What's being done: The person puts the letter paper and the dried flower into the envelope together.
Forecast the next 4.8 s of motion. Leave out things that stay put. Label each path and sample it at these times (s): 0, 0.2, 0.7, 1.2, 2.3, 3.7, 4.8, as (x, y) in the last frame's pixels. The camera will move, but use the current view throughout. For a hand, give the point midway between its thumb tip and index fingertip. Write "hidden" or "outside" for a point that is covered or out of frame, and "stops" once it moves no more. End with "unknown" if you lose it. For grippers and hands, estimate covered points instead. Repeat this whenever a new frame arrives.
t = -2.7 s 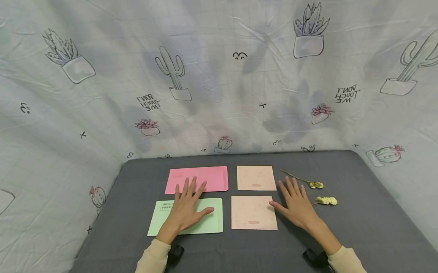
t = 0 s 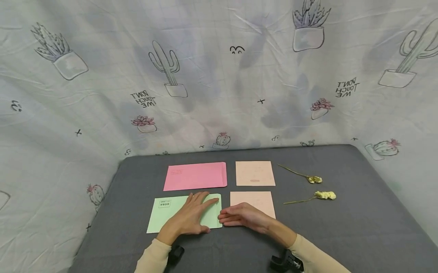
right hand: (221, 214) (219, 217) (216, 217) (216, 218) (253, 195) (265, 196) (269, 201)

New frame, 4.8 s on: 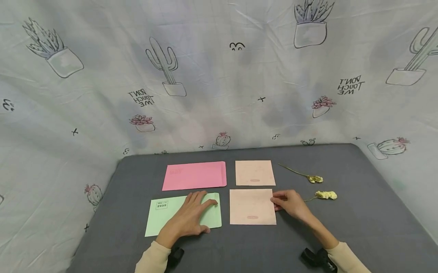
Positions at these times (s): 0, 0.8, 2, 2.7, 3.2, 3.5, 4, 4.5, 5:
peach letter paper: (252, 207) (243, 207) (238, 207) (233, 209) (230, 209) (228, 208) (226, 209) (223, 209) (219, 208)
right hand: (270, 201) (260, 200) (254, 200) (250, 201) (248, 201) (247, 198) (245, 200) (242, 202) (239, 204)

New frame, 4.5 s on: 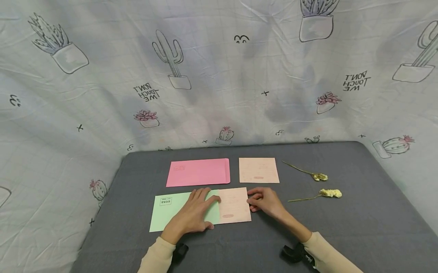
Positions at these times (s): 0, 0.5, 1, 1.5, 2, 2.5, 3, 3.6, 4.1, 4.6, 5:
peach letter paper: (227, 206) (222, 205) (219, 205) (217, 206) (216, 207) (212, 207) (209, 207) (205, 207) (201, 208) hidden hidden
right hand: (246, 199) (243, 201) (240, 204) (237, 206) (236, 206) (232, 207) (229, 207) (226, 209) (223, 210) (220, 211) (218, 212)

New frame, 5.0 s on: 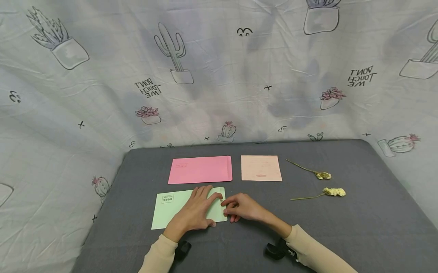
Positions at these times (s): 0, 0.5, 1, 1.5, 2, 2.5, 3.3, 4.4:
light green envelope: (190, 208) (189, 207) (190, 207) (189, 210) (189, 209) (192, 207) (197, 203) (197, 203)
dried yellow flower with stem: (333, 192) (333, 192) (333, 192) (333, 192) (331, 194) (330, 195) (311, 177) (277, 182)
right hand: (220, 211) (233, 204) (267, 188) (299, 186) (327, 195) (333, 198) (315, 179) (279, 183)

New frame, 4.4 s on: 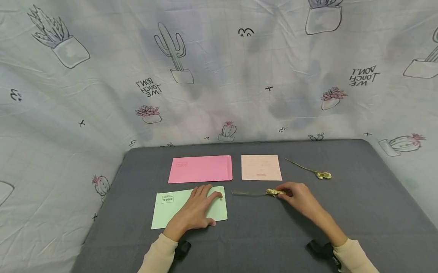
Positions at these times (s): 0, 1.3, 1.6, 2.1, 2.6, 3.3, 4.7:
dried yellow flower with stem: (274, 193) (252, 193) (246, 191) (243, 193) (237, 194) (229, 197) (226, 198)
right hand: (276, 194) (253, 196) (247, 194) (243, 194) (236, 196) (229, 199) (223, 199)

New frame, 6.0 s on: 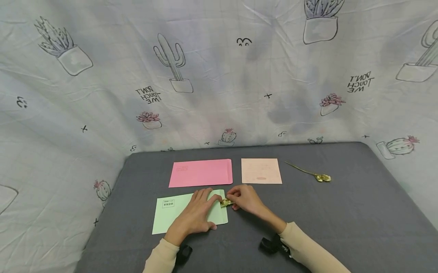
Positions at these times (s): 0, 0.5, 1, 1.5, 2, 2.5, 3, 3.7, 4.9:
left hand: (217, 215) (217, 215) (217, 215) (217, 215) (216, 216) (216, 216) (217, 217) (217, 221) (219, 174)
right hand: (224, 198) (224, 199) (224, 200) (224, 203) (219, 204) (216, 204) (221, 201) (232, 191) (228, 168)

